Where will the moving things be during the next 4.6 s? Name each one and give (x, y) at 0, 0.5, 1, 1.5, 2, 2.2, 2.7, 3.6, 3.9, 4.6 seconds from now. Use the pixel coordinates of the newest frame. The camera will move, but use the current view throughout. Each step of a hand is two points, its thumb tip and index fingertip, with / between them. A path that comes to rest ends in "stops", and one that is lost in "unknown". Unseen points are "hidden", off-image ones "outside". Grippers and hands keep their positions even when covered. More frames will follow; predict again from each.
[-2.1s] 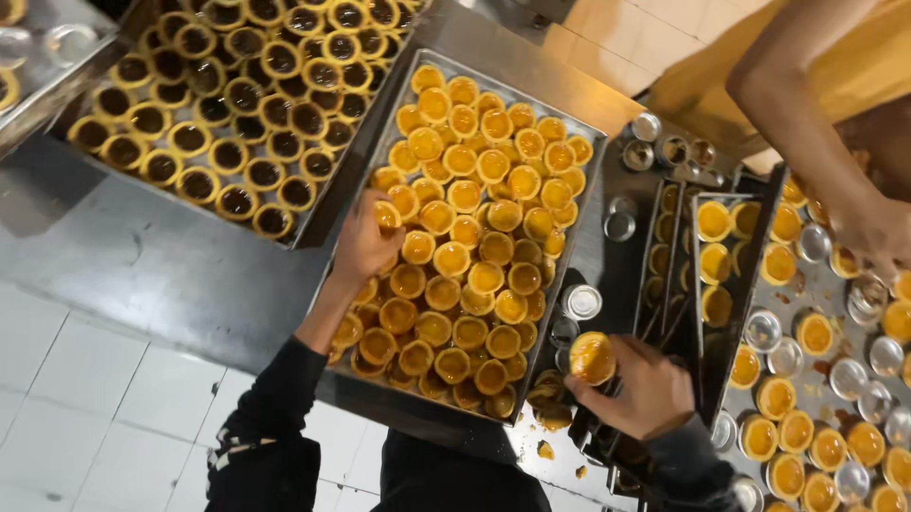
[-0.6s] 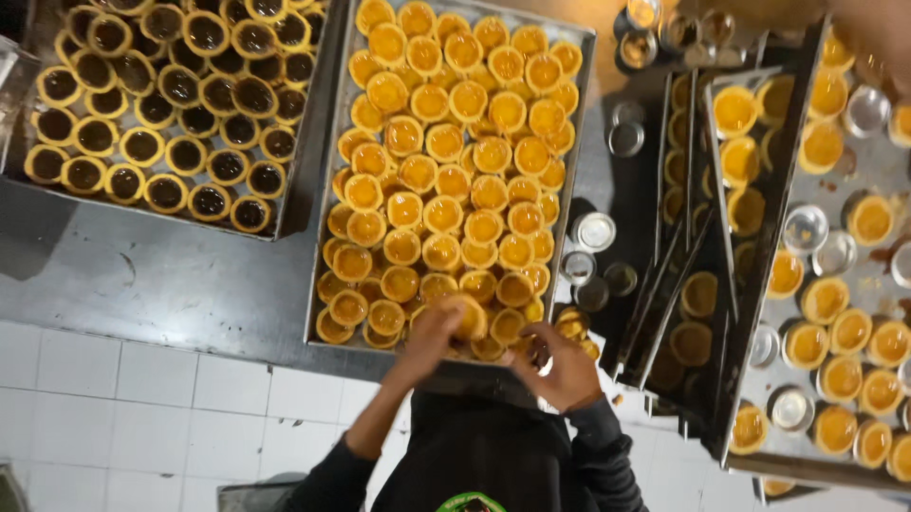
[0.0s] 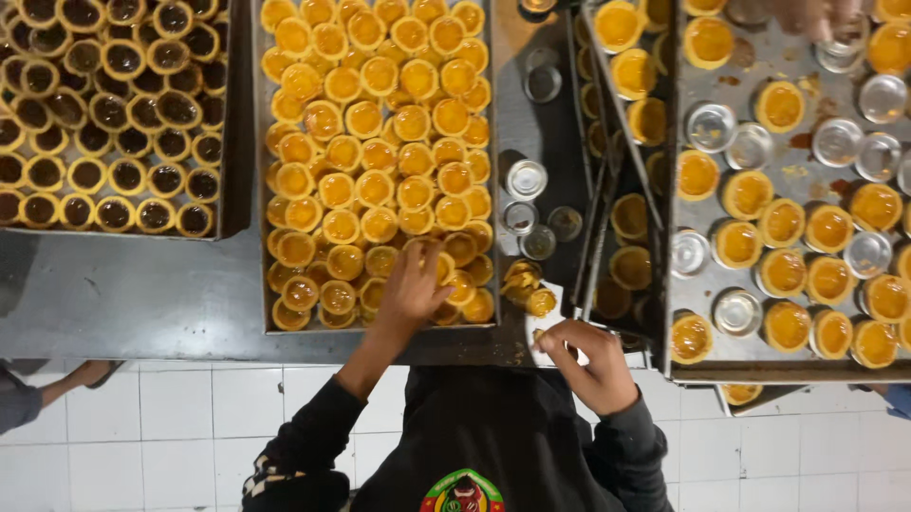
orange custard tart: hidden hidden outside (871, 193) (804, 261) (785, 271) (819, 297) (845, 300) (837, 307) (834, 321)
small metal tart tin: hidden hidden outside (872, 195) (805, 264) (781, 274) (814, 298) (838, 300) (830, 307) (828, 321)
left hand: (456, 288)/(439, 242) (499, 293)/(469, 254) (535, 340)/(500, 316) (827, 367)/(806, 292) (876, 343)/(878, 265) (861, 346)/(867, 277) (834, 346)/(855, 279) (798, 339)/(854, 281) (802, 342)/(845, 284) (808, 363)/(838, 287)
right hand: (544, 337)/(540, 349) (855, 197)/(854, 194) (909, 109)/outside (843, 202)/(840, 202) (810, 231)/(804, 226) (807, 261)/(802, 253) (802, 311)/(815, 272) (840, 328)/(867, 275) (830, 339)/(854, 277) (819, 364)/(847, 288)

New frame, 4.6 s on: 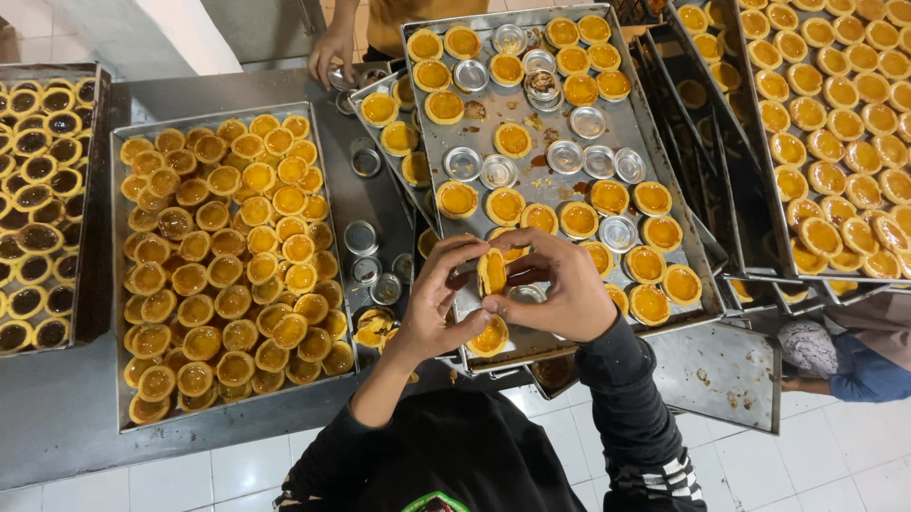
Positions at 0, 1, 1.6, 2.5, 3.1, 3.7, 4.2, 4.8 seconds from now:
orange custard tart: (491, 272) (460, 267) (567, 249) (556, 261) (561, 262) (563, 270) (554, 256) (550, 267)
small metal tart tin: (487, 273) (458, 268) (562, 250) (553, 262) (558, 263) (559, 271) (549, 258) (545, 267)
left hand: (492, 312)/(484, 245) (433, 277)/(468, 244) (543, 250)/(566, 215) (532, 236)/(562, 238) (542, 251)/(574, 267) (541, 248)/(580, 280) (559, 292)/(552, 226) (542, 299)/(548, 237)
right hand: (486, 307)/(493, 245) (465, 304)/(462, 240) (563, 281)/(588, 206) (545, 299)/(558, 234) (561, 297)/(568, 230) (570, 294)/(569, 236) (567, 290)/(573, 235) (542, 298)/(550, 244)

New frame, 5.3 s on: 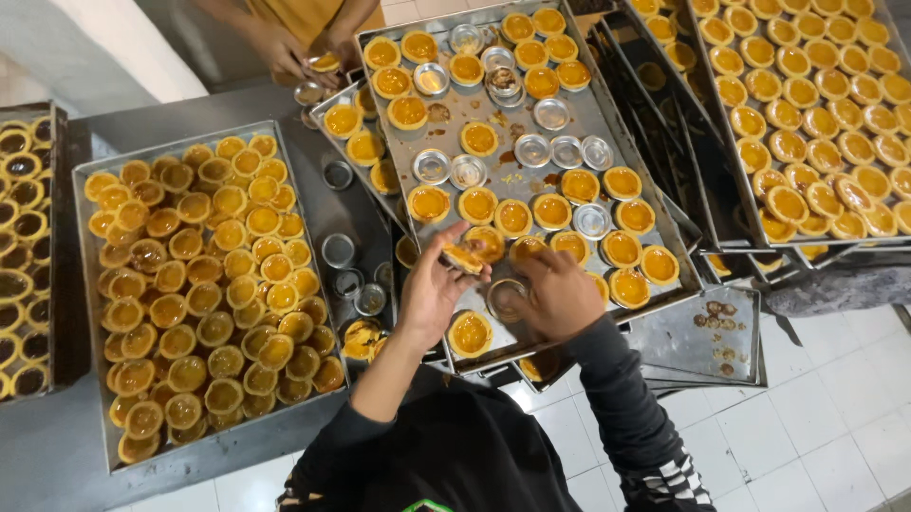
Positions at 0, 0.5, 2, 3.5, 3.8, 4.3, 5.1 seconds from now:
orange custard tart: (463, 259) (467, 253) (480, 271) (487, 274) (485, 286) (478, 299) (489, 307)
small metal tart tin: (461, 263) (465, 257) (480, 272) (486, 275) (485, 287) (478, 300) (487, 308)
small metal tart tin: (507, 299) (513, 284) (527, 291) (530, 303) (537, 298) (527, 302) (532, 305)
left hand: (437, 237)/(465, 226) (443, 236)/(470, 215) (438, 258)/(472, 219) (442, 275)/(472, 227) (453, 257)/(489, 236) (446, 276)/(464, 281) (461, 289)/(479, 293)
right hand: (502, 299)/(516, 256) (521, 292)/(526, 286) (534, 302)/(525, 305) (536, 318)/(524, 317) (534, 311)/(528, 318) (514, 316)/(515, 328) (512, 319)/(518, 338)

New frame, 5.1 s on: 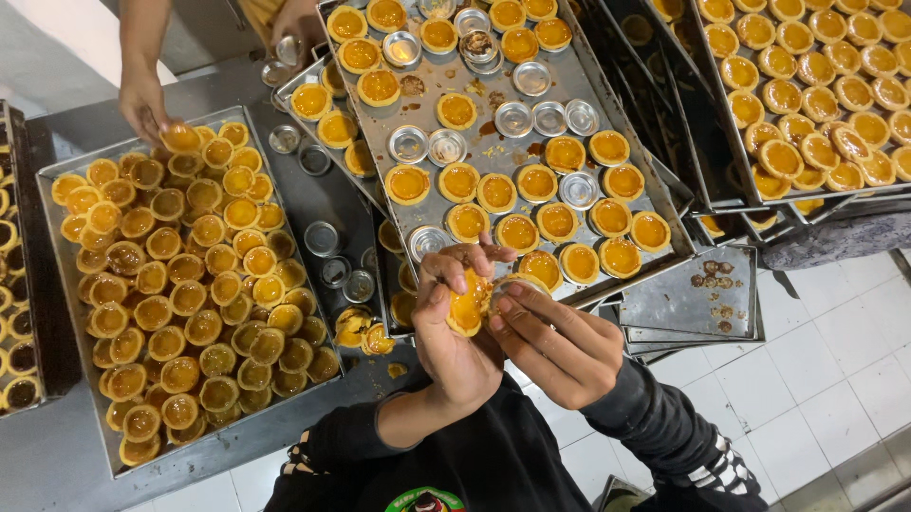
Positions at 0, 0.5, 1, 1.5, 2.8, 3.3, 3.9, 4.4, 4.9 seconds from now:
orange custard tart: (468, 302) (451, 283) (440, 266) (468, 278) (465, 300) (465, 311) (462, 318) (467, 277) (482, 271)
small metal tart tin: (467, 303) (452, 285) (441, 267) (464, 280) (467, 301) (469, 311) (464, 318) (458, 283) (439, 272)
small metal tart tin: (512, 297) (506, 292) (516, 288) (496, 274) stops
left hand: (438, 284)/(458, 287) (421, 268)/(447, 261) (402, 240)/(428, 228) (450, 254)/(451, 220) (432, 255)/(481, 233) (448, 274)/(493, 258) (447, 272)/(493, 259) (418, 276)/(468, 236) (394, 263)/(447, 225)
right hand: (492, 314)/(500, 332) (496, 308)/(505, 321) (513, 286)/(505, 279) (452, 324)/(467, 243) (455, 337)/(462, 265) (458, 349)/(465, 277) (456, 348)/(448, 287) (452, 312)/(477, 227) (493, 254)/(481, 249)

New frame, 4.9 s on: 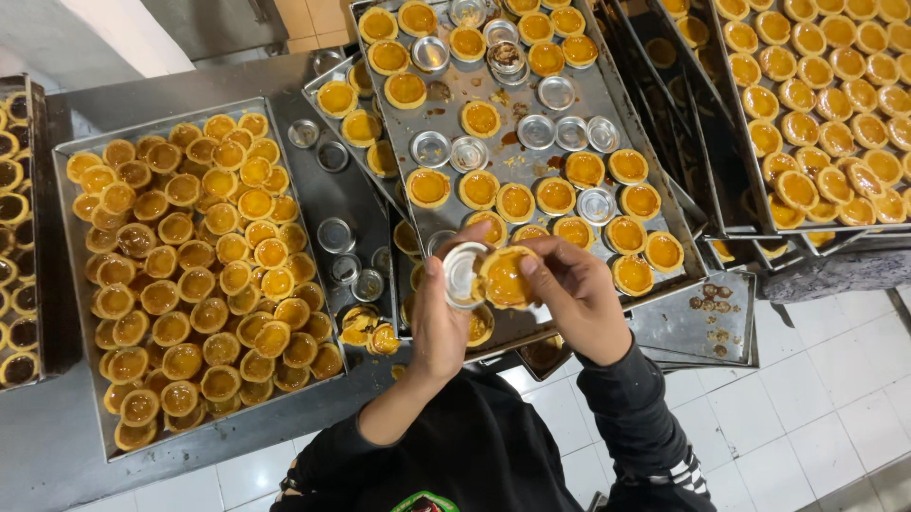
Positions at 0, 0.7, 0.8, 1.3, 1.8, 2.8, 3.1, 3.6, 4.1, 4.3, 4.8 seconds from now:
orange custard tart: (508, 277) (428, 310) (401, 312) (324, 282) (275, 333) (237, 351) stops
small metal tart tin: (464, 274) (352, 298) (319, 312) (180, 371) (138, 412) (603, 251) (610, 196) (610, 196) (610, 196) (608, 199) (643, 168)
orange custard tart: (585, 169) (585, 169) (585, 169) (585, 169) (585, 169) (585, 169) (585, 169) (594, 161) (598, 165) (603, 162) (586, 176)
left hand: (425, 263)/(478, 229) (296, 291)/(350, 266) (261, 306)/(310, 280) (113, 374)/(150, 352) (79, 422)/(108, 402) (322, 314)/(357, 295) (396, 298)/(417, 286) (412, 309)/(431, 312) (434, 304)/(442, 292) (438, 303)/(450, 291) (440, 314)/(457, 302)
right hand: (523, 261)/(510, 255) (438, 293)/(433, 296) (408, 296)/(403, 300) (319, 270)/(322, 274) (270, 318)/(278, 310) (590, 262)/(600, 278) (638, 214)/(646, 219) (593, 188)/(588, 139) (598, 175)/(588, 144) (599, 195)/(580, 171) (558, 210)/(563, 178)

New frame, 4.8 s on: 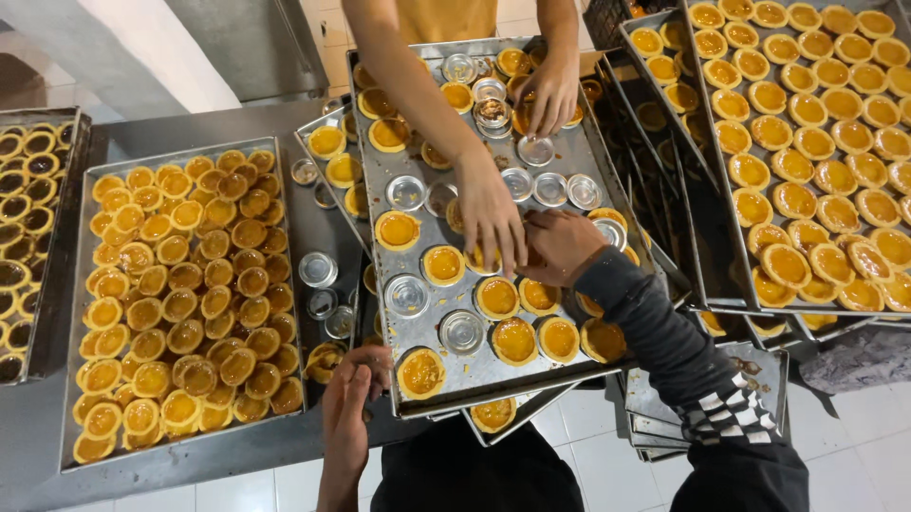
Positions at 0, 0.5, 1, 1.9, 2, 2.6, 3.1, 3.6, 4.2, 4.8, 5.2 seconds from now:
orange custard tart: (545, 237) (530, 248) (529, 232) (524, 237) (527, 237) (552, 233) (560, 221) stops
left hand: (361, 367)/(387, 356) (358, 371)/(387, 357) (362, 372)/(393, 358) (474, 343)/(461, 297) (480, 341)/(463, 293) (470, 344)/(459, 303) (467, 312)/(431, 270) (453, 287)/(427, 258) (452, 297)/(426, 257) (455, 300)/(434, 247) (453, 297)/(429, 254)
right hand: (517, 270)/(526, 238) (519, 276)/(533, 243) (520, 255)/(529, 237) (512, 252)/(522, 219) (520, 257)/(523, 217) (546, 242)/(536, 215) (485, 262)/(495, 227) (472, 276)/(484, 232) (481, 273)/(484, 238) (481, 281)/(472, 237) (485, 294)/(466, 253)

